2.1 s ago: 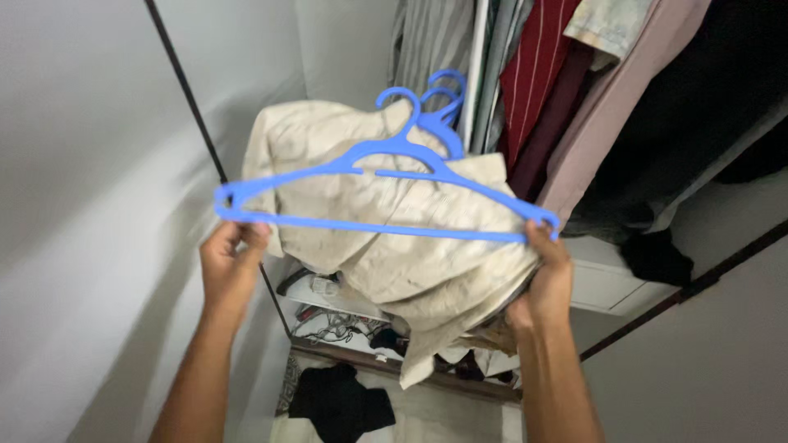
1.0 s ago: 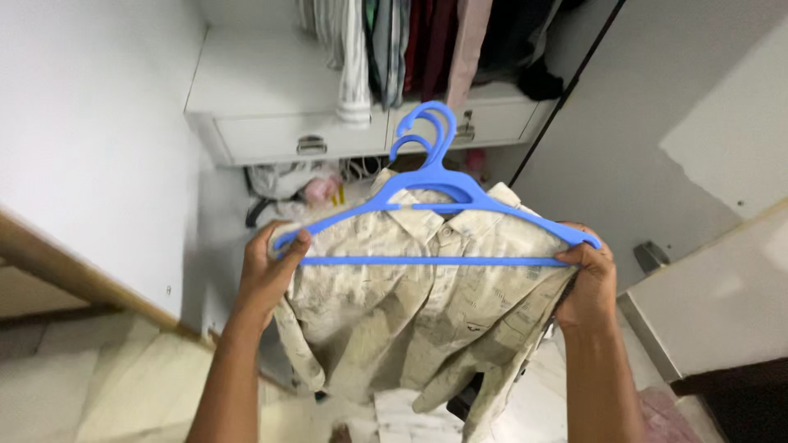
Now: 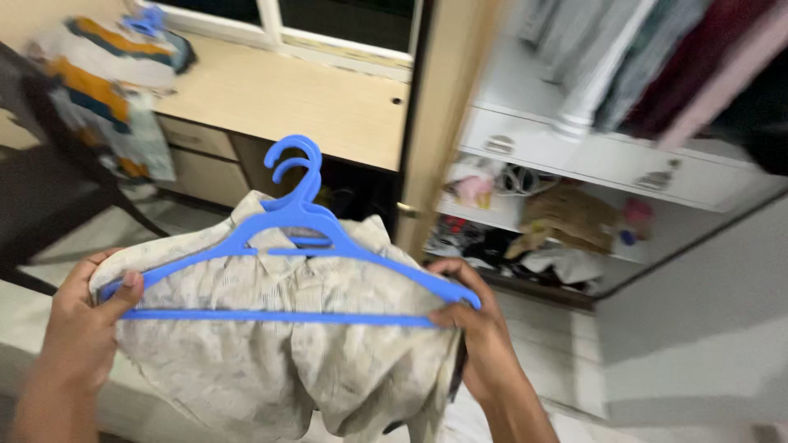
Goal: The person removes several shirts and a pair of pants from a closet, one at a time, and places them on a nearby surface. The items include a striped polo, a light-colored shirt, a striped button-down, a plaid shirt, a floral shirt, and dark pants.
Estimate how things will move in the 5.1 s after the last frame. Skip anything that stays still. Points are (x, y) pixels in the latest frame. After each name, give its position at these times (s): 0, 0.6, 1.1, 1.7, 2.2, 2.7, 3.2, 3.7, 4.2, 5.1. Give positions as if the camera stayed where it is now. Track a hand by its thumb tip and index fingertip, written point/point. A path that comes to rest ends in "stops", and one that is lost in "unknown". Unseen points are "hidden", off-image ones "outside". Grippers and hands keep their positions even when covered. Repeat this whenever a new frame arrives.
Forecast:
cream patterned shirt bunch on blue hangers: (289, 332) (212, 254) (212, 206) (182, 143) (200, 119) (119, 87) (135, 124) (156, 136) (148, 120) (148, 120)
left hand: (141, 269)/(139, 255) outside outside (7, 16)/outside outside outside (58, 6)/outside (129, 31)/(123, 23) outside (203, 27)/(219, 25)
right hand: (439, 319)/(436, 277) (245, 183)/(244, 156) (232, 90)/(229, 72) (197, 35)/(196, 24) (191, 21)/(196, 12) outside (161, 39)/(168, 29) (177, 47)/(186, 39) (176, 4)/(189, 8) (214, 40)/(235, 43)

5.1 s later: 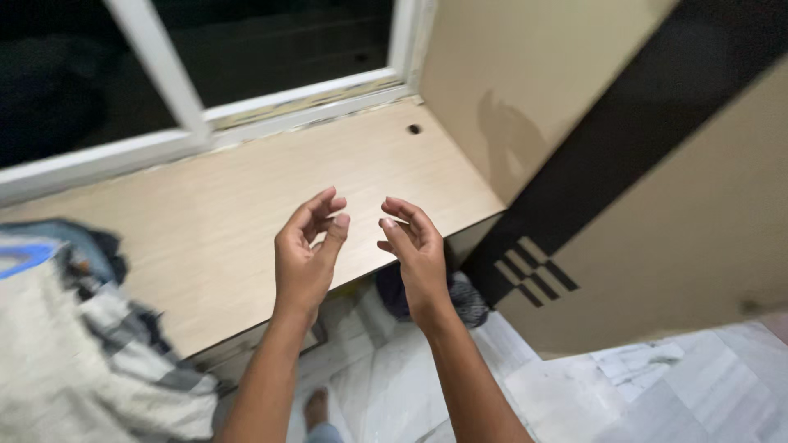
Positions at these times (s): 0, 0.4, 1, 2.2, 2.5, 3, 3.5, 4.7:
left hand: (347, 215)/(335, 190) (532, 205)/(517, 179) (608, 162)/(598, 149) outside outside outside outside outside
right hand: (385, 222)/(386, 201) (560, 221)/(552, 201) (661, 169)/(646, 151) outside outside outside outside outside

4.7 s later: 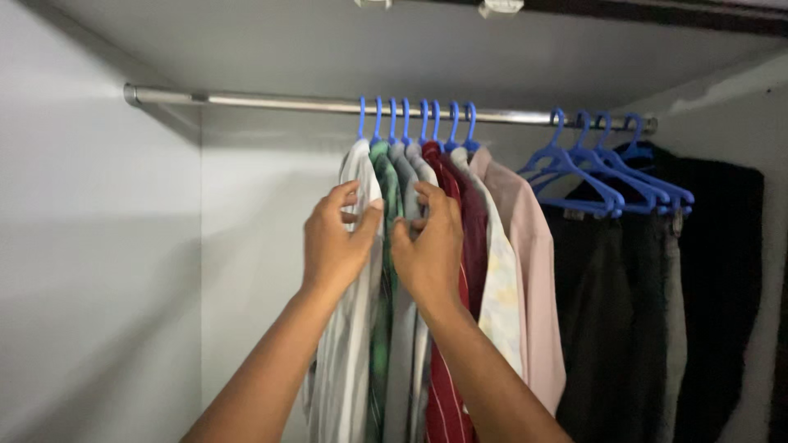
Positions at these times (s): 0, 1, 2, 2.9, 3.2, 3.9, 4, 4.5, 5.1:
grey striped, green and grey shirt bunch on blue hangers: (359, 308) (364, 277) (366, 272) outside outside hidden hidden hidden hidden
left hand: (379, 206)/(357, 183) (375, 160)/(377, 177) (394, 180)/(394, 173) (94, 401)/(128, 425) outside unknown
right hand: (401, 225)/(419, 190) (385, 162)/(404, 151) (403, 175)/(420, 160) (470, 362)/(461, 358) outside unknown

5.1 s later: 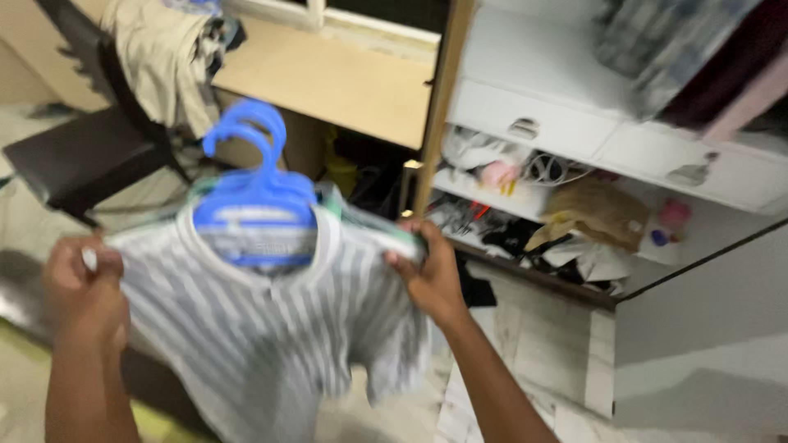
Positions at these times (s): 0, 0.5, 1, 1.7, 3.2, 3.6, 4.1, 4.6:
grey striped, green and grey shirt bunch on blue hangers: (271, 320) (220, 244) (203, 237) (194, 152) (198, 65) (205, 95) (183, 87) (183, 87)
left hand: (114, 252)/(105, 249) (24, 179)/outside outside outside outside outside outside outside
right hand: (384, 252)/(398, 229) (290, 141)/(299, 123) (230, 76)/(236, 56) (194, 24)/(208, 22) outside outside outside outside

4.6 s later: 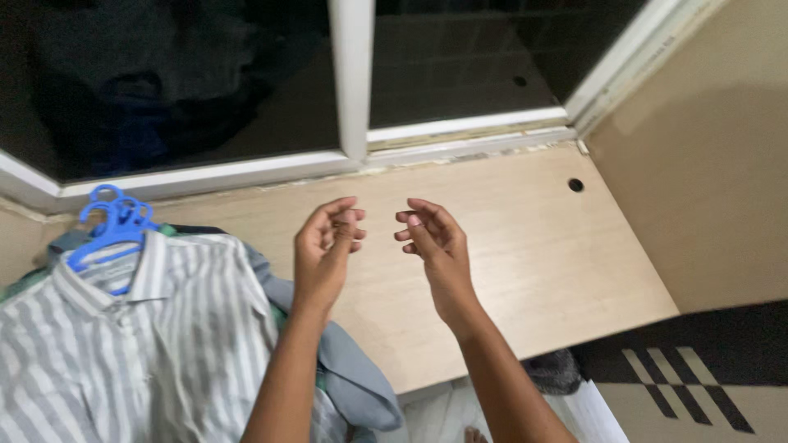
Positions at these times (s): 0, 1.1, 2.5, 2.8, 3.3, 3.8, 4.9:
left hand: (354, 213)/(356, 200) (650, 349)/(621, 325) outside outside outside outside unknown
right hand: (410, 218)/(407, 202) (679, 343)/(648, 322) outside outside outside outside unknown

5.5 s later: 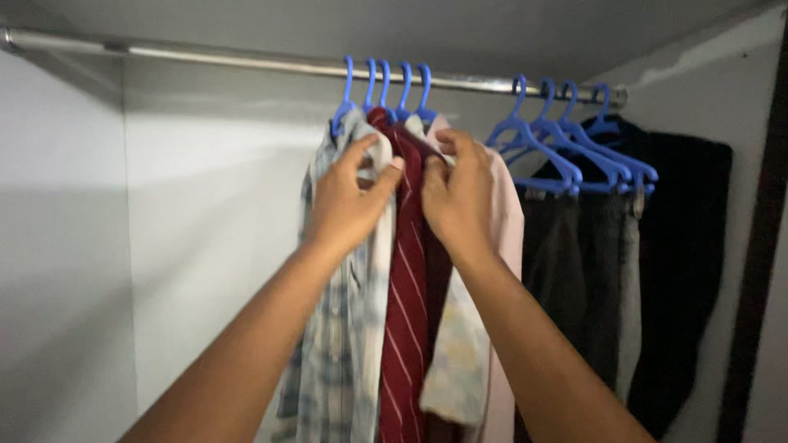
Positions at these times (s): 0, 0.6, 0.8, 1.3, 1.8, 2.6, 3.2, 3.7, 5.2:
blue plaid and red shirt bunch on blue hangers: (369, 295) (371, 246) (369, 246) (364, 245) (366, 243) (311, 390) outside outside hidden
left hand: (397, 169)/(375, 141) (391, 162)/(381, 135) (384, 141)/(374, 146) (381, 135)/(389, 151) (401, 127)/(412, 126) (156, 282)/(171, 321) outside outside unknown
right hand: (436, 159)/(441, 136) (409, 179)/(401, 154) (398, 161)/(385, 144) (371, 155)/(391, 131) (399, 122)/(406, 97) (427, 308)/(426, 291) (397, 429)/(404, 396) outside unknown

